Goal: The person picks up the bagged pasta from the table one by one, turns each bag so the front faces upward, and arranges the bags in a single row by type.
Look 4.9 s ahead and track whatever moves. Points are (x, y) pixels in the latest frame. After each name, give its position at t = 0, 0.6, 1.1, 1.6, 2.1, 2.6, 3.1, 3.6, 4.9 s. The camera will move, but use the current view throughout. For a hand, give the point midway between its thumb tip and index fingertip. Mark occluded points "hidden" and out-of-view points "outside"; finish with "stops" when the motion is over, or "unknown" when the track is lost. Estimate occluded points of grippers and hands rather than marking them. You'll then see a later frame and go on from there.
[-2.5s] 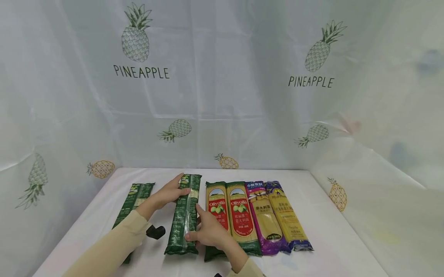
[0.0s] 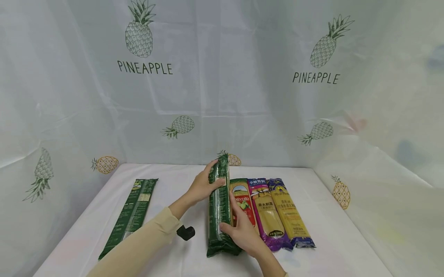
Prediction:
left hand: (222, 171) (216, 169) (214, 169) (214, 167) (220, 172) (217, 175) (213, 173) (213, 174) (214, 171)

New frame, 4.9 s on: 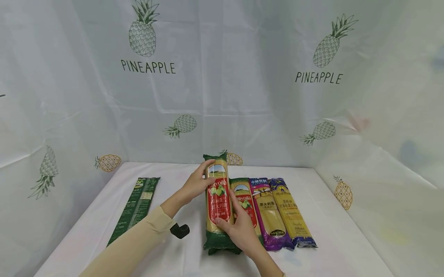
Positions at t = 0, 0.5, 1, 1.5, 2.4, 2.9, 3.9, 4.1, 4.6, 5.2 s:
green Olivoila spaghetti bag: (219, 200) (216, 202) (213, 206) (204, 207) (195, 213) stops
left hand: (216, 170) (213, 171) (211, 175) (203, 178) (196, 189) (198, 190) (198, 189) (198, 188) (198, 188) (187, 190)
right hand: (223, 205) (225, 206) (222, 211) (211, 212) (199, 220) (200, 222) (201, 225) (201, 226) (201, 226) (201, 222)

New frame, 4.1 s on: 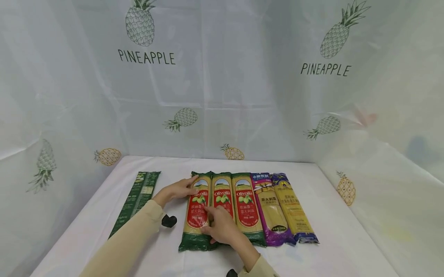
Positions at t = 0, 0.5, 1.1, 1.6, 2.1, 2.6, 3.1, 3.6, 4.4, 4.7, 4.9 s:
green Olivoila spaghetti bag: (135, 206) (135, 206) (135, 206) (135, 206) (135, 206) (135, 206) (134, 210) (137, 208) (184, 202) (208, 203) (217, 204)
left hand: (199, 184) (199, 183) (188, 186) (156, 175) (135, 178) (135, 182) (136, 182) (139, 184) (180, 172) (202, 172) (211, 170)
right hand: (202, 222) (202, 222) (202, 218) (181, 214) (151, 219) (136, 224) (130, 228) (137, 225) (189, 218) (215, 219) (224, 218)

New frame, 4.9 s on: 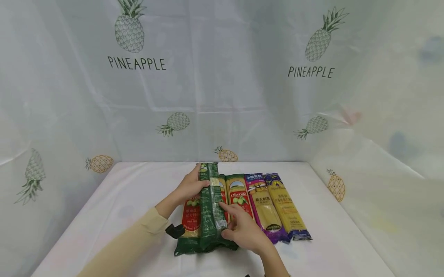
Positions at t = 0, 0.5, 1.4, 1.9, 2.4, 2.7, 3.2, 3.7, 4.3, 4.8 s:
green Olivoila spaghetti bag: (212, 205) (216, 203) (218, 201) (218, 200) (216, 202) (216, 201) (217, 199) (217, 198) (216, 199) (213, 199)
left hand: (204, 172) (209, 170) (213, 173) (220, 175) (216, 177) (214, 175) (214, 176) (218, 174) (216, 179) (212, 177)
right hand: (219, 220) (231, 207) (227, 208) (227, 207) (227, 206) (230, 205) (227, 205) (224, 205) (221, 205) (224, 207)

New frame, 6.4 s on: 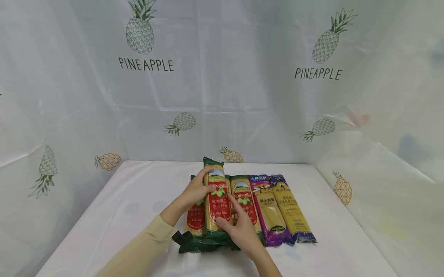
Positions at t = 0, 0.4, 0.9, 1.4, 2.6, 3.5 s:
green Olivoila spaghetti bag: (218, 201) (216, 202) (215, 205) (207, 206) (172, 210) hidden
left hand: (216, 178) (215, 178) (215, 178) (205, 174) (173, 181) unknown
right hand: (223, 206) (228, 206) (226, 208) (216, 208) (177, 212) unknown

